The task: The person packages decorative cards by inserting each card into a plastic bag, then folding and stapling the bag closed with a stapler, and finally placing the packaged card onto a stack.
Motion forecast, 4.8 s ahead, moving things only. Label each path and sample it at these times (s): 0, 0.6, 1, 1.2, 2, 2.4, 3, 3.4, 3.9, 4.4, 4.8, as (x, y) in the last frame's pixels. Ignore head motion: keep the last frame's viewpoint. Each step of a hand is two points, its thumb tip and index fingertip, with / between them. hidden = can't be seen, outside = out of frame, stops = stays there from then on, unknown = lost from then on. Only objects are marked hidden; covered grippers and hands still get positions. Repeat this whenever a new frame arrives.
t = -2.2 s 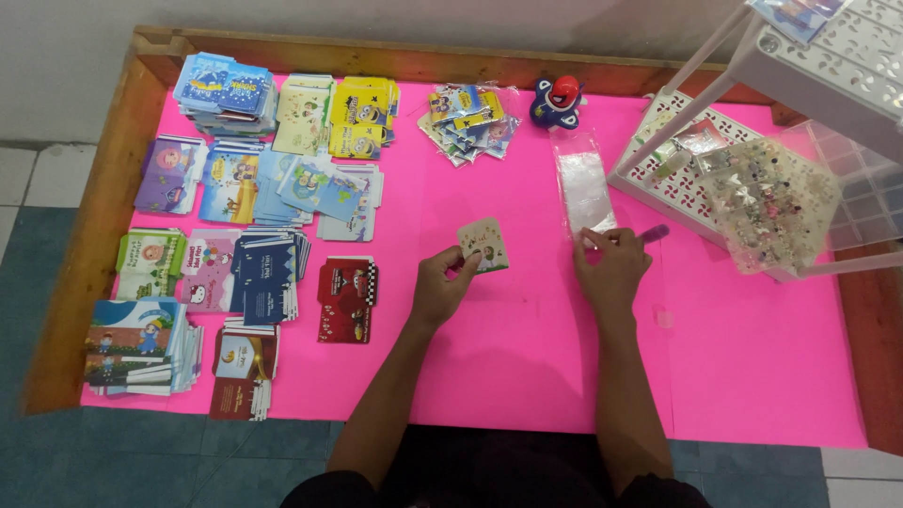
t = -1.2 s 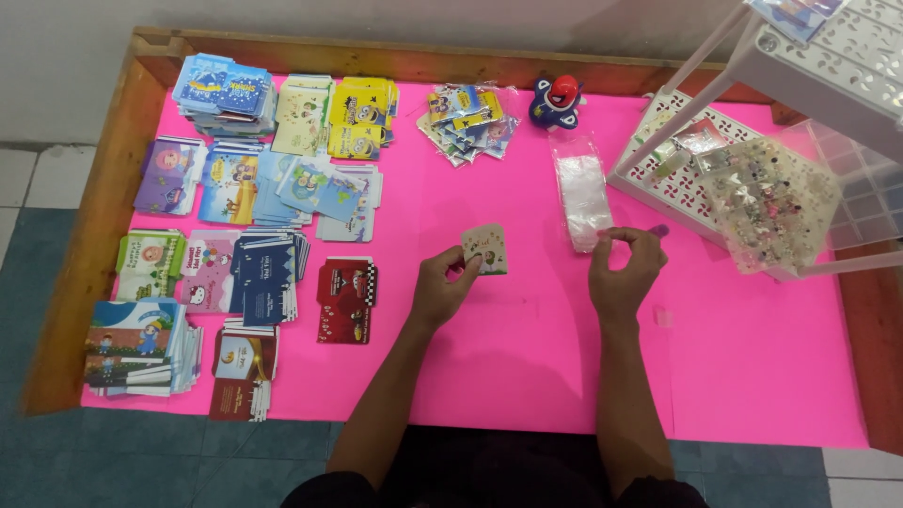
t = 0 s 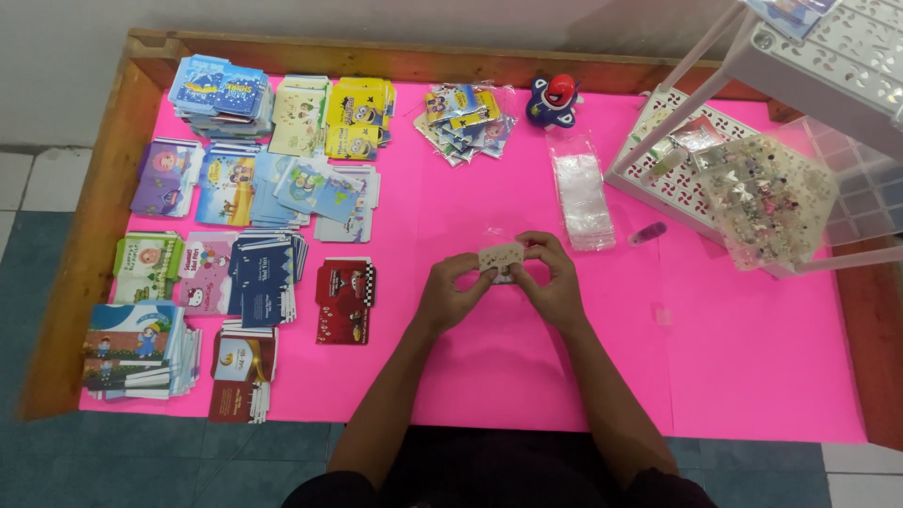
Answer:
cream illustrated card envelope: (501, 262) (492, 274) (487, 285) (488, 289) (494, 301) (523, 264) (527, 250) (522, 246) (501, 251) (500, 271) (489, 285)
clear plastic bag: (498, 251) (486, 246) (477, 258) (478, 263) (491, 285) (508, 261) (520, 257) (517, 252) (501, 252) (502, 267) (492, 278)
left hand: (494, 273)/(494, 278) (477, 261)/(472, 233) (467, 251)/(480, 249) (471, 254)/(478, 254) (487, 261)/(471, 229) (481, 267)/(481, 257) (498, 283)/(498, 275) (494, 275)/(497, 267) stops
right hand: (509, 268)/(514, 263) (506, 279)/(508, 279) (503, 290)/(504, 287) (502, 293)/(504, 290) (497, 303)/(500, 299) (533, 267)/(530, 268) (535, 254)/(537, 253) (529, 252)/(534, 257) (513, 262)/(515, 259) (523, 260)/(521, 249) (499, 281)/(506, 265)

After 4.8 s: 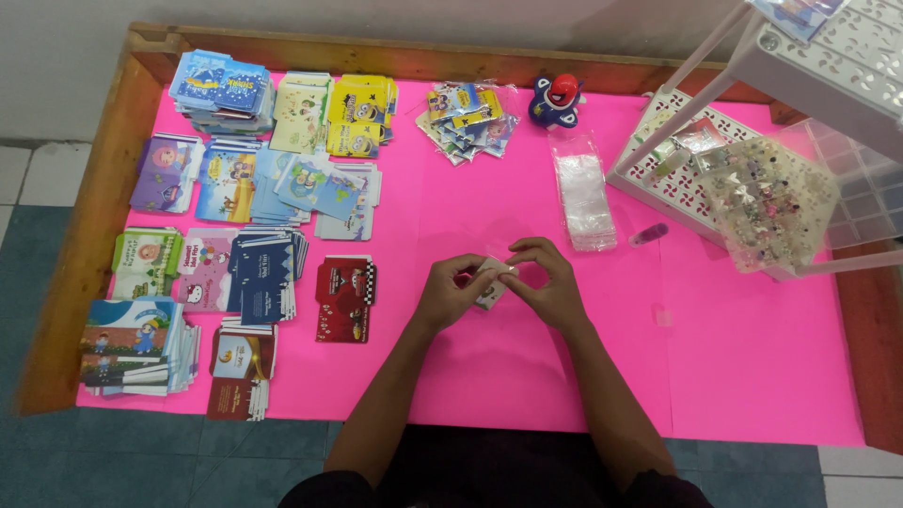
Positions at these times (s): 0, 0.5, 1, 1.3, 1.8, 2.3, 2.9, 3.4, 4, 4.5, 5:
cream illustrated card envelope: (490, 284) (488, 288) (489, 262) (512, 175) (484, 107) (479, 99) stops
clear plastic bag: (492, 277) (491, 281) (490, 258) (515, 172) (488, 102) (482, 95) stops
left hand: (493, 276)/(497, 267) (494, 272)/(497, 264) (477, 252)/(480, 237) (472, 248)/(492, 252) (484, 255)/(494, 257) (486, 257)/(493, 260) (488, 263)/(493, 264) (438, 229)/(440, 221) (184, 207)/(171, 190) (166, 198)/(168, 207) (150, 172)/(149, 173)
right hand: (499, 280)/(507, 264) (504, 276)/(504, 261) (506, 272)/(509, 272) (532, 189)/(532, 194) (499, 112)/(498, 116) (503, 226)/(494, 214) (505, 254)/(495, 246) (505, 259)/(496, 250) (499, 257)/(492, 246) (500, 256)/(493, 246) (506, 261)/(499, 251)

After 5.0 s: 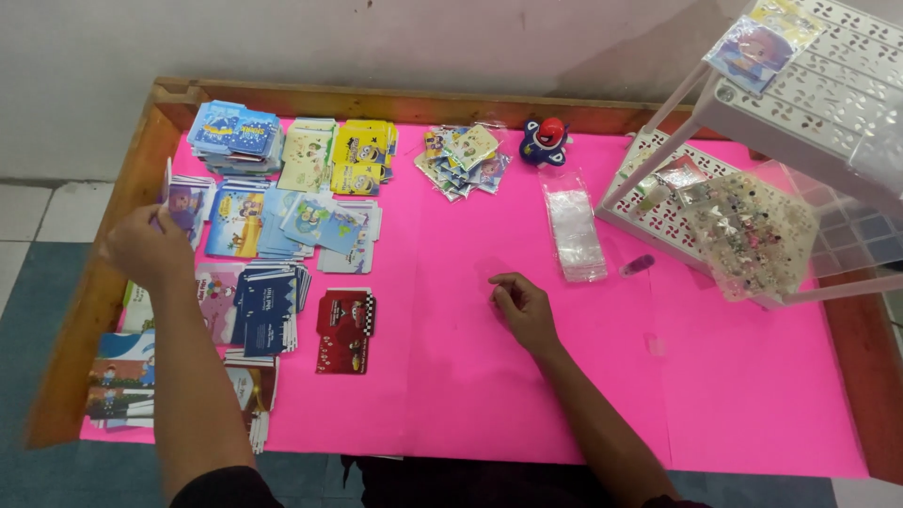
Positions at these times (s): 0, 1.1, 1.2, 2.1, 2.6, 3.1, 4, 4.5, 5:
purple card envelope with white inside: (175, 206) (472, 280) (474, 284) (471, 283) (470, 283) (470, 284) (473, 283) (472, 283) (474, 269)
left hand: (162, 209)/(162, 210) (477, 288)/(468, 263) (496, 328)/(489, 297) (469, 320)/(472, 303) (469, 319)/(473, 301) (459, 319)/(468, 302) (476, 315)/(474, 304) (480, 319)/(483, 303) (460, 303)/(469, 303)
right hand: (496, 292)/(489, 283) (492, 293)/(502, 290) (490, 300)/(501, 295) (485, 312)/(489, 312) (481, 317)/(482, 300) (490, 319)/(486, 301) (490, 319)/(486, 301) (503, 310)/(489, 297) (494, 310)/(484, 286)

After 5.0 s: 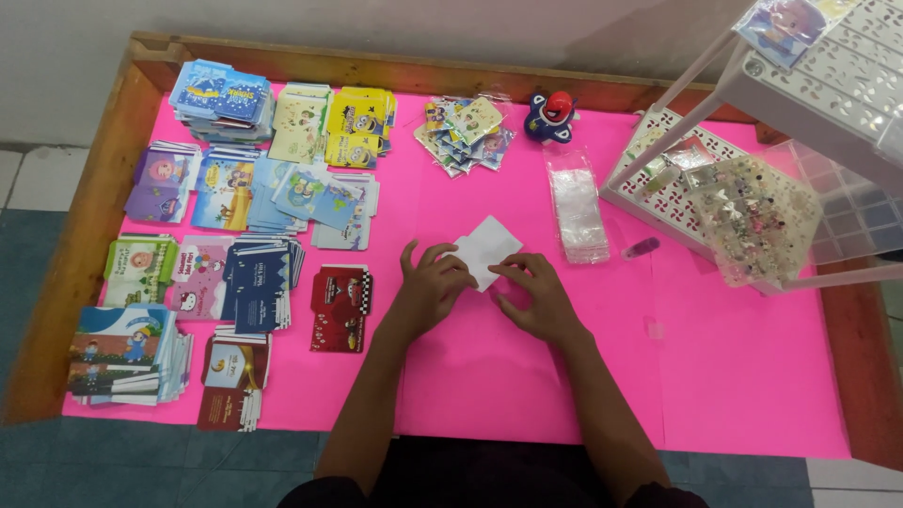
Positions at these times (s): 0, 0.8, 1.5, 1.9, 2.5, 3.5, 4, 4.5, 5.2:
purple card envelope with white inside: (483, 254) (492, 267) (492, 266) (491, 268) (492, 268) (494, 270) (494, 270) (490, 264) (492, 262)
left hand: (464, 287)/(473, 287) (473, 297)/(470, 293) (471, 288)/(462, 278) (461, 288)/(462, 251) (462, 289)/(462, 244) (461, 283)/(459, 265) (466, 287)/(467, 263) (471, 289)/(458, 266) (474, 289)/(457, 266)
right hand: (499, 295)/(490, 270) (487, 293)/(487, 291) (489, 289)/(486, 282) (498, 291)/(488, 275) (484, 287)/(492, 264) (496, 288)/(503, 270) (495, 289)/(503, 269) (519, 270)/(522, 255) (511, 270)/(520, 238)

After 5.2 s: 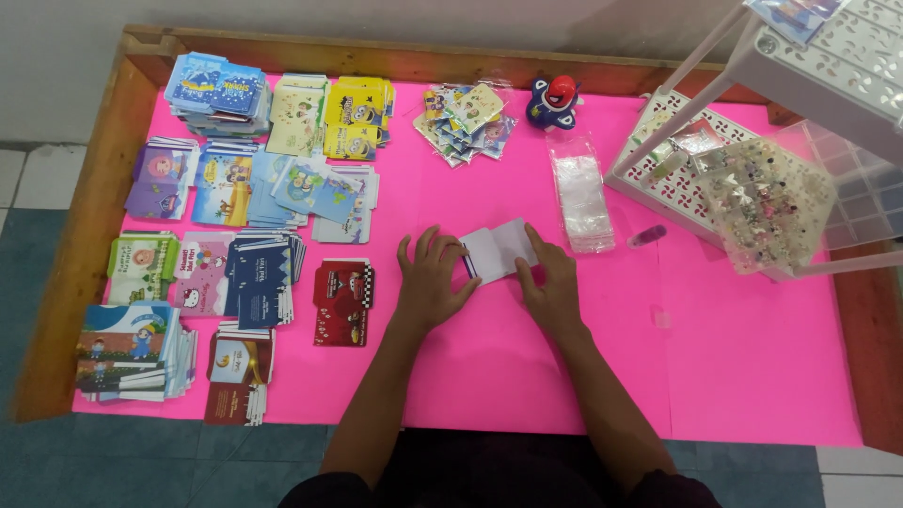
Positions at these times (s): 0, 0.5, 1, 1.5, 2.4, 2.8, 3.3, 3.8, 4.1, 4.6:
left hand: (480, 279)/(463, 256) (483, 280)/(472, 269) (478, 279)/(475, 274) (477, 281)/(475, 278) (486, 276)/(474, 263) stops
right hand: (518, 259)/(527, 226) (493, 278)/(499, 252) (500, 273)/(489, 256) (490, 274)/(489, 255) (503, 272)/(488, 256) (517, 270)/(501, 253) (517, 268)/(514, 265) (515, 267)/(505, 240) (519, 266)/(503, 234) (521, 263)/(505, 223)

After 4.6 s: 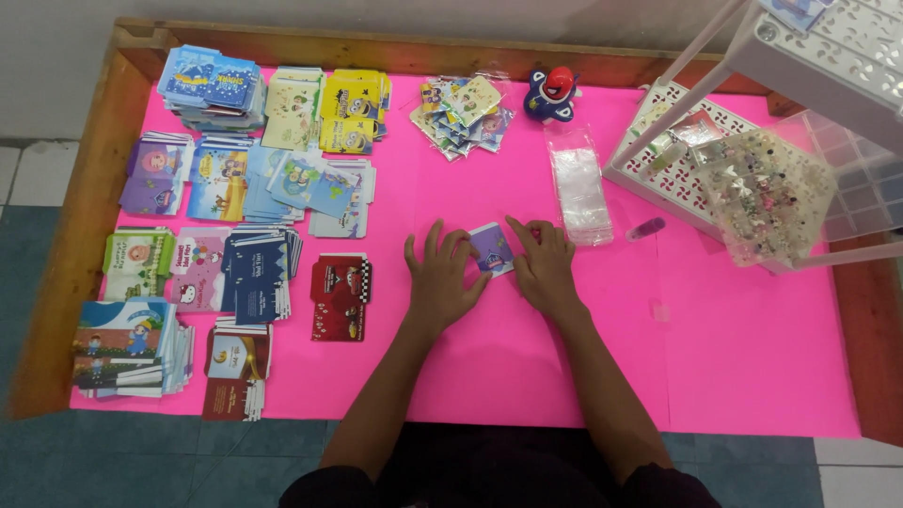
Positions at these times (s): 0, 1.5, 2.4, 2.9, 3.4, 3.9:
purple card envelope with white inside: (491, 250) (483, 273) (484, 264) stops
purple glue stick: (646, 229) (646, 229) (615, 229) (521, 272) (500, 290) (518, 274)
left hand: (488, 274)/(472, 259) (473, 263)/(473, 254) (465, 258)/(463, 252) stops
right hand: (522, 260)/(506, 220) (499, 269)/(495, 251) (601, 232)/(612, 220) (508, 275)/(515, 259) (485, 296)/(489, 280) (502, 277)/(509, 261)

